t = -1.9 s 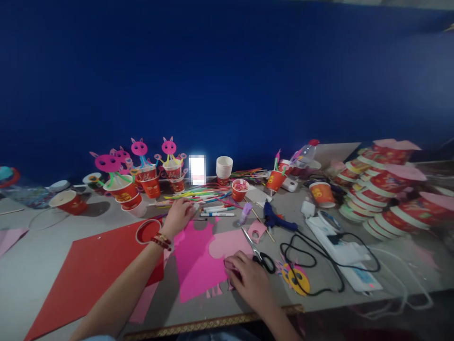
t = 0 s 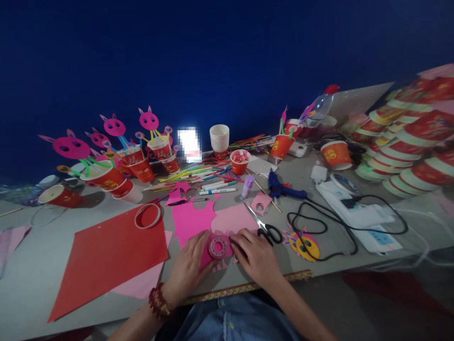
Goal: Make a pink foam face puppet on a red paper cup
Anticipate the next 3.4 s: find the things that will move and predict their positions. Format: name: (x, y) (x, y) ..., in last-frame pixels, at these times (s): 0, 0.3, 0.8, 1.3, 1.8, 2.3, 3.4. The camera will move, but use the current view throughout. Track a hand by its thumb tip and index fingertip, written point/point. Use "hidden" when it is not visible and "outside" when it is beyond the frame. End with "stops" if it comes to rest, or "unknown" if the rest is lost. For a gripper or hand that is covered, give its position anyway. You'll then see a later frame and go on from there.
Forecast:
left hand: (214, 257)/(212, 232) (212, 256)/(215, 238) (211, 250)/(218, 245) (209, 247)/(216, 244) (208, 253)/(217, 246) (211, 254)/(217, 247) (201, 241)/(205, 244)
right hand: (235, 243)/(229, 239) (234, 243)/(230, 240) (233, 241)/(228, 238) (233, 237)/(228, 235) (237, 239)/(229, 236) (237, 241)/(230, 237) (229, 260)/(217, 254)

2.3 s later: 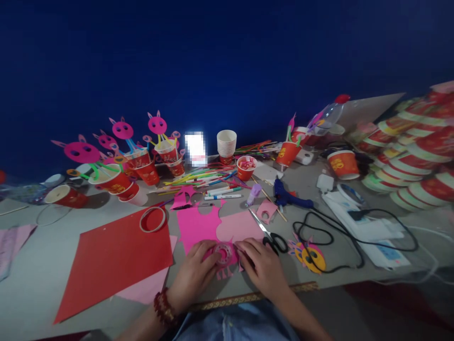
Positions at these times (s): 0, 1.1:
left hand: (216, 262)/(223, 255) (206, 248)/(211, 251)
right hand: (244, 251)/(236, 246) (235, 270)/(223, 263)

